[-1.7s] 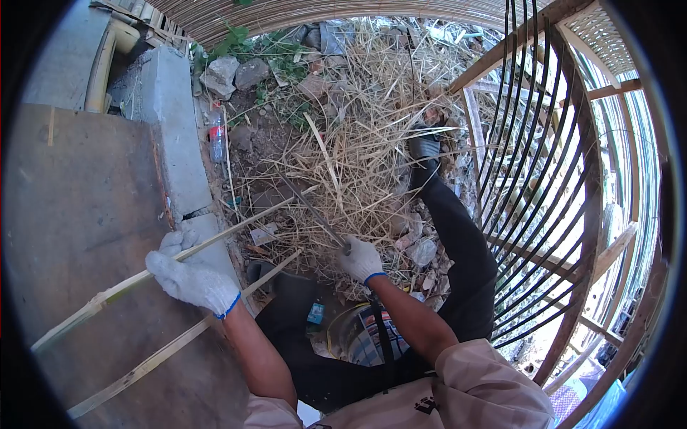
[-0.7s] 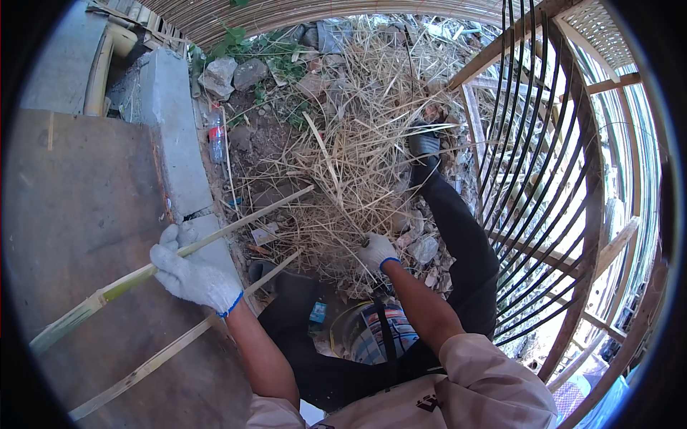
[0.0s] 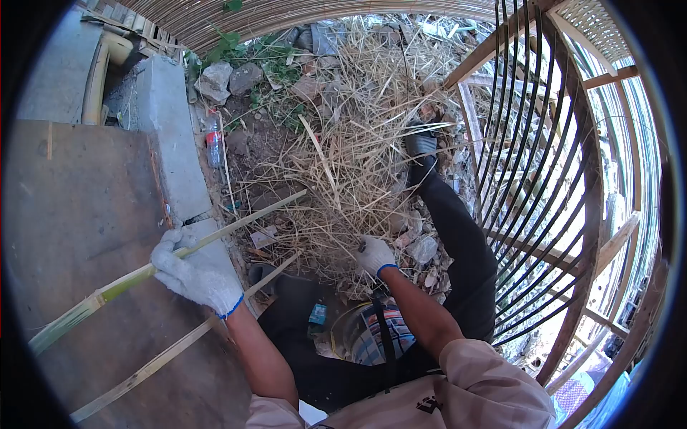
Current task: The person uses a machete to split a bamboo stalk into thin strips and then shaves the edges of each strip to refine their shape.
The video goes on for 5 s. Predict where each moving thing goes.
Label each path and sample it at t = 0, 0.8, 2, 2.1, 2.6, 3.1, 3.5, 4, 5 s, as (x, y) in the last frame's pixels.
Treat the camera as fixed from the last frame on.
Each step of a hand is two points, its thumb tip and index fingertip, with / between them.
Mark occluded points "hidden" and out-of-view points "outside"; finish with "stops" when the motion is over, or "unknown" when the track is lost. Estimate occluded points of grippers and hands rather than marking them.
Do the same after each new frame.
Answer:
long thin bamboo strip: (195, 246) (189, 242) (64, 317) hidden (268, 326) (324, 361) (328, 425) outside outside
steel machete with dark handle: (339, 220) (316, 217) (392, 278) (395, 279) (445, 322) (425, 315) (413, 300) (416, 307) (336, 335)
left hand: (160, 246)/(168, 239) (161, 261)/(162, 237) (212, 381)/(210, 338) outside (242, 265)/(263, 256) (311, 351)/(325, 331) outside/(316, 421) outside unknown
right hand: (355, 251)/(360, 245) (332, 256)/(343, 254) (407, 330)/(418, 301) (408, 339)/(417, 316) (430, 370)/(439, 356) (420, 361)/(426, 350) (413, 348)/(421, 338) (417, 355)/(421, 342) (374, 380)/(382, 362)

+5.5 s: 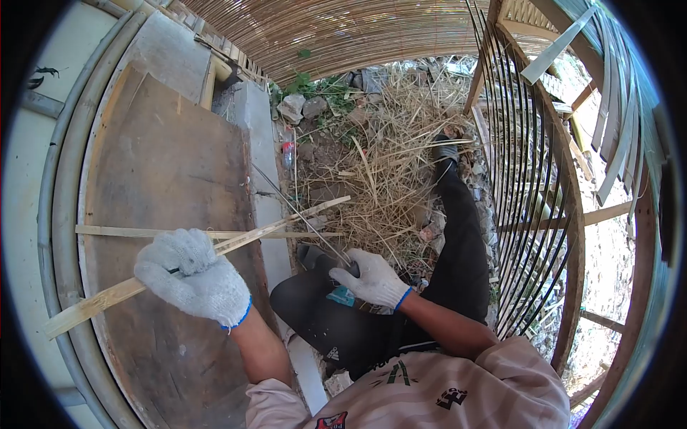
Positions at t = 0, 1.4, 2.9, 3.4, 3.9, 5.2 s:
long thin bamboo strip: (231, 245) (269, 219) (270, 222) (285, 218) (286, 210) (226, 246)
steel machete with dark handle: (305, 220) (299, 197) (296, 213) (331, 206) (340, 195) (288, 224)
left hand: (144, 254)/(176, 270) (151, 295)/(182, 274) (181, 318)/(202, 300) (166, 299)/(189, 289) (138, 278)/(163, 273) (143, 304)/(183, 283)
right hand: (333, 272)/(347, 268) (331, 230)/(340, 238) (335, 229)/(343, 232) (352, 214)/(358, 221) (359, 210)/(367, 218) (336, 258)/(344, 254)

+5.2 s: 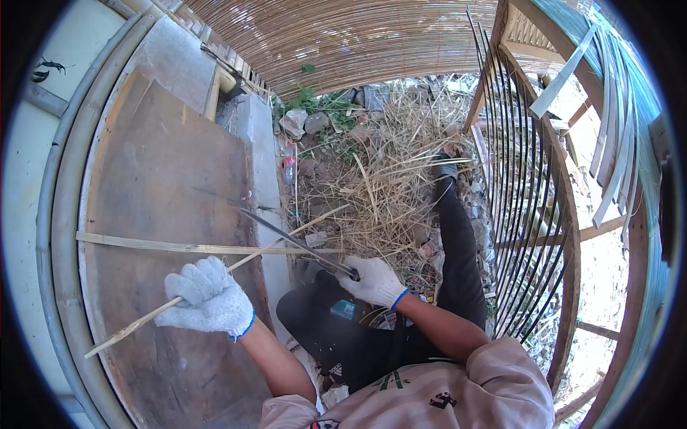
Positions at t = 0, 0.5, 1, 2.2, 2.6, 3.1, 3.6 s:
long thin bamboo strip: (238, 264) (244, 264) (255, 251) (237, 246) (226, 282) (230, 280) (262, 275)
steel machete with dark handle: (294, 241) (315, 223) (334, 221) (365, 230) (381, 258) (293, 253) (321, 229)
left hand: (152, 320)/(194, 300) (158, 333)/(201, 309) (154, 327)/(194, 305) (142, 305)/(185, 290) (161, 335)/(186, 300) (156, 318)/(192, 293) (175, 333)/(225, 309)
right hand: (342, 275)/(349, 271) (350, 249)/(356, 249) (353, 243)/(358, 242) (382, 248)/(390, 247) (392, 286)/(402, 283) (333, 291)/(342, 284) (352, 260)/(357, 257)

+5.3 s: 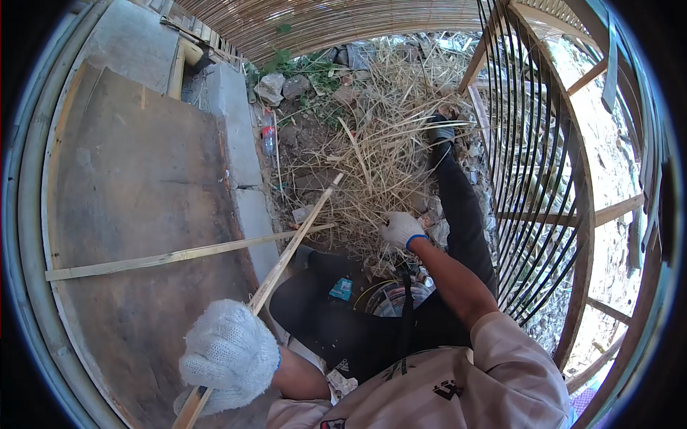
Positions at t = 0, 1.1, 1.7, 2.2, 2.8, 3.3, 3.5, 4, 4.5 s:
long thin bamboo strip: (263, 292) (232, 276) (239, 211) (247, 189) (268, 191) (231, 217) (228, 231) (233, 226) (246, 208)
steel machete with dark handle: (360, 206) (334, 201) (282, 201) (324, 177) (358, 176) (340, 193) (307, 205) (340, 190) (380, 190)
left hand: (181, 376)/(179, 339) (137, 372)/(183, 325) (94, 271)/(135, 265) (92, 234)/(129, 243) (76, 201)/(99, 214) (90, 266)/(124, 268) (98, 286)/(129, 284) (96, 288)/(132, 285) (94, 240)/(126, 268)
right hand: (380, 228)/(386, 224) (357, 225)/(364, 223) (330, 234)/(336, 227) (356, 196)/(362, 195) (379, 195)/(386, 199) (369, 222)/(375, 220) (352, 229)/(359, 227) (370, 213)/(373, 211) (392, 202)/(399, 201)

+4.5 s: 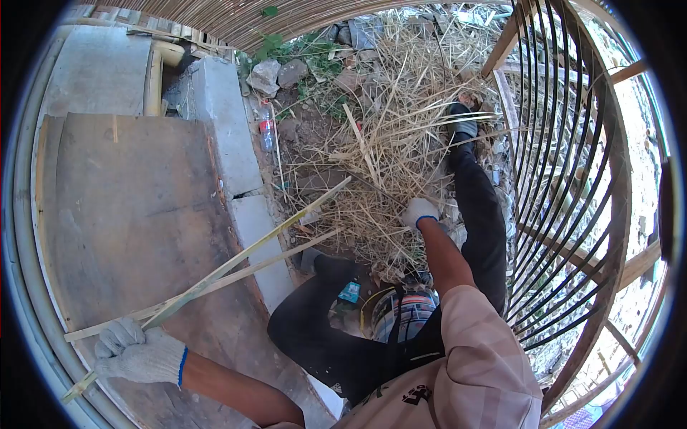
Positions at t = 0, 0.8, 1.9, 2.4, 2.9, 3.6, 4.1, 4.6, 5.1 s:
long thin bamboo strip: (218, 273) (221, 304) (218, 298) (206, 312) (218, 295) (220, 349) (279, 407) (326, 405) (362, 345)
steel machete with dark handle: (389, 195) (311, 217) (380, 191) (325, 200) (333, 192) (363, 190) (346, 248) (343, 318) (287, 359)
left hand: (91, 346)/(122, 360) (114, 399)/(145, 386) (103, 398)/(137, 389) (112, 420)/(142, 396) (108, 411)/(142, 397) outside/(179, 421) outside outside/(305, 426) (358, 396)/(372, 389)
right hand: (401, 211)/(410, 208) (357, 239)/(362, 234) (408, 211)/(415, 209) (353, 217)/(366, 224) (362, 207)/(376, 216) (375, 216)/(389, 231) (324, 290)/(322, 284) (323, 345)/(314, 325) (378, 390)/(379, 369)

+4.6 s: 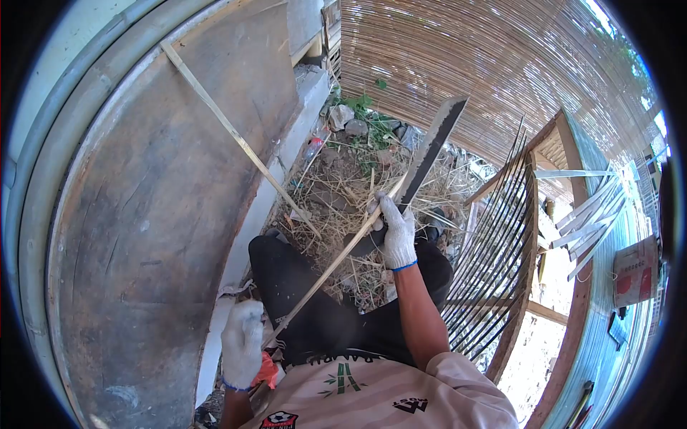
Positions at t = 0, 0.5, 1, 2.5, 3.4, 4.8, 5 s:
long thin bamboo strip: (336, 263) (392, 219) (359, 231) (371, 271) (385, 241) (365, 206) (359, 207)
steel machete with dark handle: (416, 175) (405, 162) (322, 264) (441, 167) (427, 158) (347, 228) (342, 229)
left hand: (256, 320)/(261, 313) (337, 296)/(345, 301) (340, 282)/(345, 288) (302, 342)/(315, 339) (350, 305)/(350, 284) (355, 242)/(361, 248) (348, 240)/(354, 248)
right hand: (385, 197)/(377, 193) (409, 227)/(420, 203) (360, 294)/(354, 260) (450, 201)/(453, 181) (406, 203)/(405, 207) (374, 256)/(365, 212) (368, 253)/(360, 211)

